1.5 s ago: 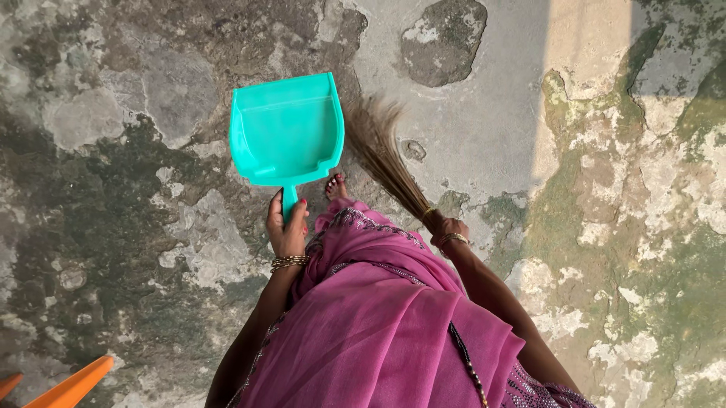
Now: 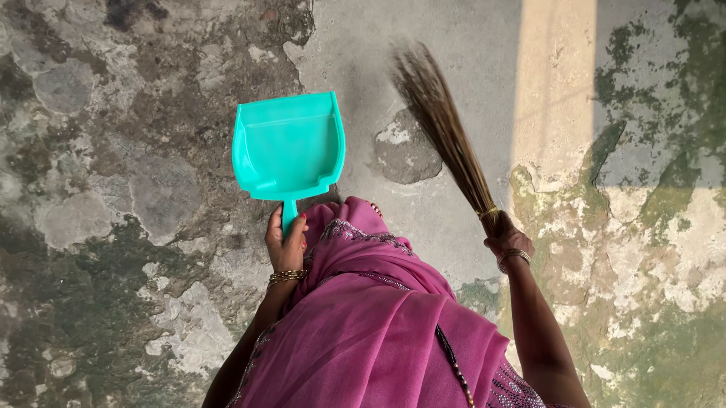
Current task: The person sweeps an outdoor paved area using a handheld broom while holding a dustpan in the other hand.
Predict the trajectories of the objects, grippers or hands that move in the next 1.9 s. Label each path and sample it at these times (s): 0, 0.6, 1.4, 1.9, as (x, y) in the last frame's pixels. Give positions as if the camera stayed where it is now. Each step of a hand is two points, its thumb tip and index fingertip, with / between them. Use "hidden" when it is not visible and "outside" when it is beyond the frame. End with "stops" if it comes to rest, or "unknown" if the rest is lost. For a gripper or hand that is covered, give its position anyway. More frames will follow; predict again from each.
turquoise plastic dustpan: (288, 151) (243, 62) outside outside
brown straw hand broom: (453, 147) (355, 142) (460, 58) (419, 62)
left hand: (301, 217)/(294, 203) (257, 129)/(252, 119) (265, 33)/(257, 24) outside
right hand: (490, 245)/(502, 211) (397, 197)/(403, 180) (441, 126)/(462, 130) (464, 132)/(471, 124)

